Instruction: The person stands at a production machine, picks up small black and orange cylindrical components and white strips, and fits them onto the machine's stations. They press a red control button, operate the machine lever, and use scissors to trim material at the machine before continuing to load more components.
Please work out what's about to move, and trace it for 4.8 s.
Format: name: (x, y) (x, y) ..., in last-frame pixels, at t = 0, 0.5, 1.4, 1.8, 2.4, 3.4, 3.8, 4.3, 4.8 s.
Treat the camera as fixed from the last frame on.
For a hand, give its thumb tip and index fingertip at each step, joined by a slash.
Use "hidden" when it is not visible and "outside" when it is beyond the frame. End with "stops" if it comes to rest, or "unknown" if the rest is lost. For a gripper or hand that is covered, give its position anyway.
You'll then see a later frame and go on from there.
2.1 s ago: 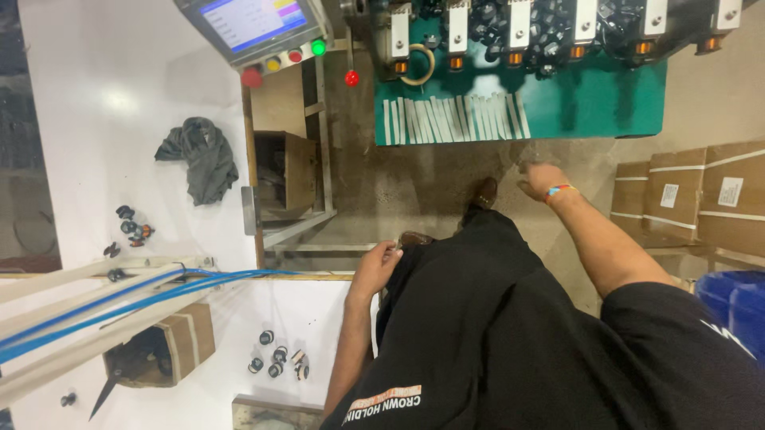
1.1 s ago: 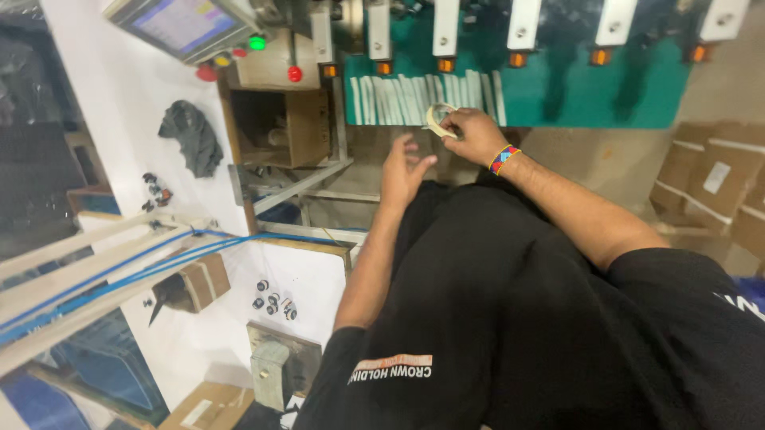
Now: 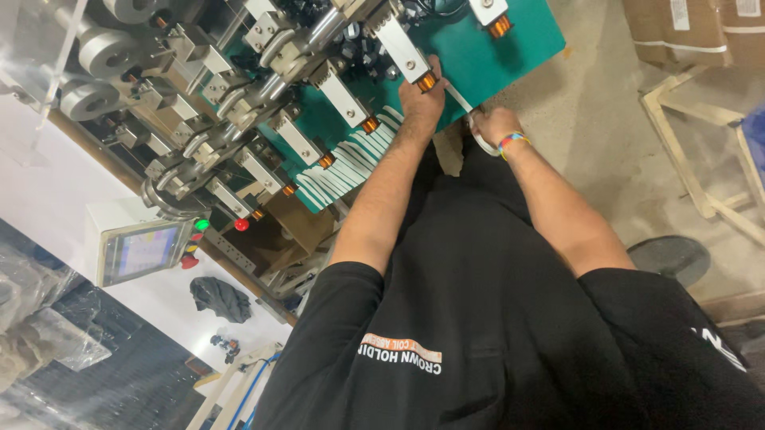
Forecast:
masking tape roll: (483, 135) (473, 150) (472, 151) (472, 143) (460, 156) (452, 160) (461, 146) (448, 145) (456, 149)
white tape strip: hidden hidden hidden (447, 116) (435, 104) stops
white tape strip: hidden hidden hidden hidden hidden hidden (432, 124) (420, 113) (420, 113)
left hand: (453, 70)/(441, 56) (476, 128)/(460, 116) (467, 127)/(445, 109) (444, 97)/(430, 90) (459, 141)/(437, 127) (449, 146)/(429, 134) (422, 103)/(409, 90) (429, 124)/(410, 107) (411, 106)/(404, 99)
right hand: (464, 107)/(471, 124) (461, 154)/(460, 144) (455, 159)/(458, 151) (458, 125)/(454, 141) (440, 162)/(450, 157) (426, 171)/(429, 152) (441, 132)/(440, 145) (421, 152)/(437, 153) (439, 141)/(438, 154)

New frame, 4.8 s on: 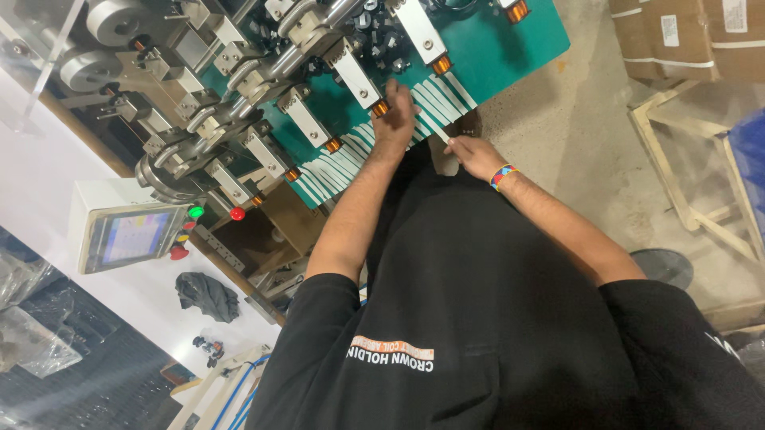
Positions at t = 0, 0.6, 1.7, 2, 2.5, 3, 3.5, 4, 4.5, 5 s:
masking tape roll: (458, 148) (462, 143) (303, 117) stops
black-handled scissors: hidden hidden hidden hidden hidden hidden (463, 129) outside outside outside
white tape strip: (434, 127) (417, 122) (418, 110) (418, 110) (418, 110) hidden hidden hidden hidden hidden
left hand: (417, 99)/(411, 92) (408, 108)/(392, 91) (410, 229)/(409, 231) (402, 205)/(404, 206) (373, 200)/(380, 201) (365, 202)/(372, 205) (370, 191)/(374, 197) (404, 108)/(408, 114) outside outside
right hand: (443, 135)/(441, 150) (444, 132)/(453, 140) (430, 157)/(425, 149) (480, 82)/(473, 67) outside outside (466, 138)/(455, 118) outside outside outside

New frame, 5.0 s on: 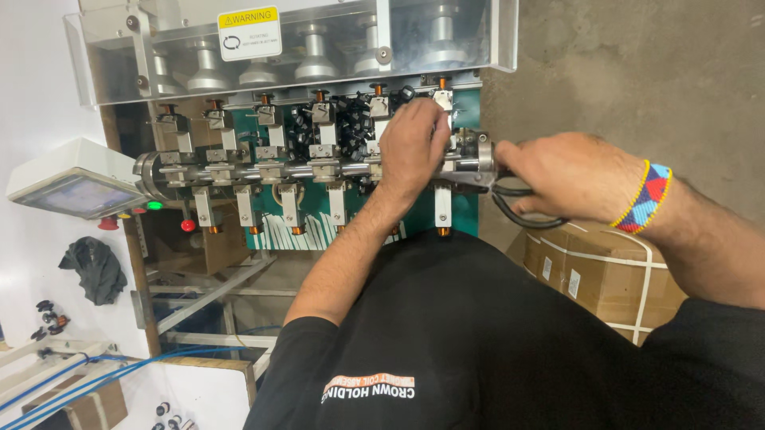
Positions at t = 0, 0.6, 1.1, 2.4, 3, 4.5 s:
black-handled scissors: (496, 189) (451, 153) (420, 177) (355, 202) (342, 211) (254, 171)
left hand: (448, 116)/(441, 109) (377, 106)/(372, 110) (371, 111)/(364, 109) (312, 114)/(305, 108) (329, 132)/(327, 132) (212, 126)/(211, 131)
right hand: (511, 211)/(502, 163) (465, 180)/(468, 132) (438, 193)/(431, 159) (371, 219)/(359, 186) (354, 228)/(347, 194) (267, 200)/(264, 154)

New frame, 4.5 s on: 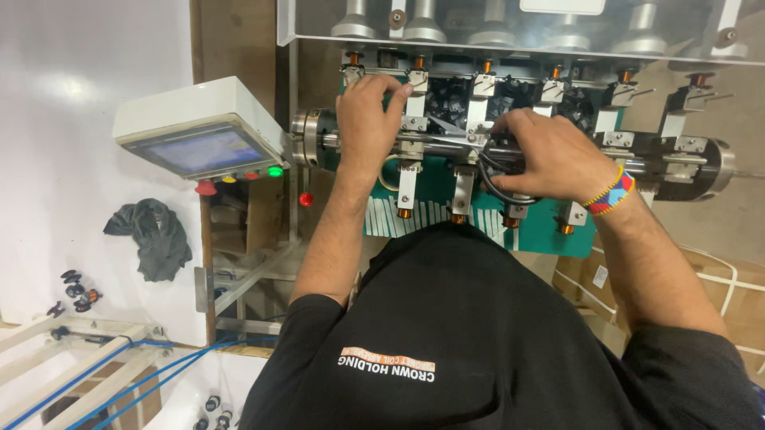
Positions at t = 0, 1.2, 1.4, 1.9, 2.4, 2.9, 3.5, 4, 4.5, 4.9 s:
black-handled scissors: (480, 147) (463, 179) (463, 184) (460, 185) (381, 125) (471, 226) hidden hidden hidden hidden
left hand: (423, 87)/(412, 93) (410, 79)/(405, 78) (413, 77)/(409, 74) (440, 100)/(431, 100) (343, 87)/(334, 88) (352, 93)/(349, 94) (396, 106)/(391, 102) (614, 245)/(642, 232) (627, 220)/(625, 219) (560, 225)/(549, 231)
right hand: (494, 181)/(498, 129) (482, 198)/(471, 163) (484, 206)/(473, 169) (483, 206)/(471, 166) (396, 147)/(396, 103) (488, 238)/(474, 212) (554, 197)/(569, 188) (532, 219)/(535, 204) (578, 267)/(579, 258) (616, 224)/(591, 212)

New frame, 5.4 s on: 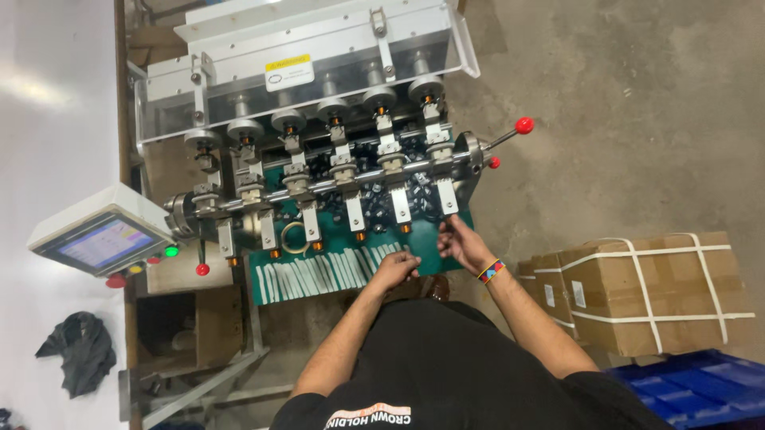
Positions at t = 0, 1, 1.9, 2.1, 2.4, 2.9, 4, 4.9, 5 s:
copper coil on black bobbin: (451, 223) (334, 295) (380, 263) (367, 264) (359, 287) (360, 269) (320, 293) (404, 280) (424, 269)
white tape strip: (411, 262) (411, 262) (411, 262) (411, 262) (410, 263) (379, 294) (328, 294) (405, 281) (424, 269)
left hand: (425, 255)/(424, 263) (329, 306)/(335, 285) (373, 271)/(372, 254) (368, 276)/(363, 261) (362, 293)/(356, 278) (366, 281)/(357, 259) (313, 290)/(326, 279) (391, 274)/(383, 256) (398, 249)/(390, 234)
right hand: (452, 211)/(437, 225) (354, 280)/(353, 309) (374, 287)/(377, 298) (393, 280)/(395, 283) (403, 248)/(402, 239) (371, 280)/(370, 270) (334, 281)/(337, 270) (403, 282)/(402, 271) (419, 270)/(418, 260)

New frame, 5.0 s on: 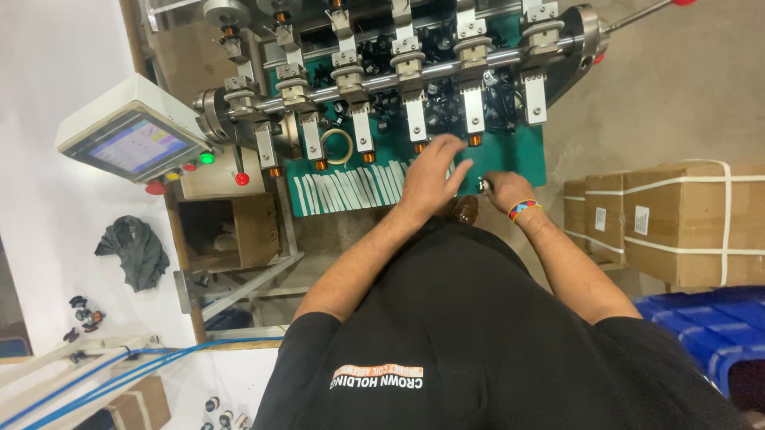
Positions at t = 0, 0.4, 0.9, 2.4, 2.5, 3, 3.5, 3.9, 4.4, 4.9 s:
copper coil on black bobbin: (484, 185) (493, 163) hidden (486, 160) stops
copper coil on black bobbin: (475, 140) (475, 140) (475, 141) (417, 183) (425, 183) (418, 191) (412, 178) (405, 192) (391, 186) (402, 186)
white tape strip: (482, 185) (492, 162) hidden (486, 160) stops
white tape strip: (452, 171) (452, 171) (452, 171) (452, 171) (452, 171) (453, 170) (429, 204) (419, 212) (405, 183) (414, 182)
left hand: (467, 162)/(459, 144) (454, 128)/(452, 123) (463, 180)/(458, 183) (414, 194)/(415, 173) (417, 191)/(419, 175) (416, 200)/(410, 185) (416, 191)/(406, 165) (406, 199)/(407, 179) (383, 181)/(401, 175) (397, 199)/(399, 156)
right hand: (478, 186)/(477, 175) (490, 172)/(490, 153) (479, 134)/(461, 145) (414, 208)/(413, 219) (415, 208)/(414, 220) (446, 156)/(446, 147) (430, 197)/(427, 185) (418, 204)/(423, 191) (405, 182)/(404, 175) (414, 185)/(413, 176)

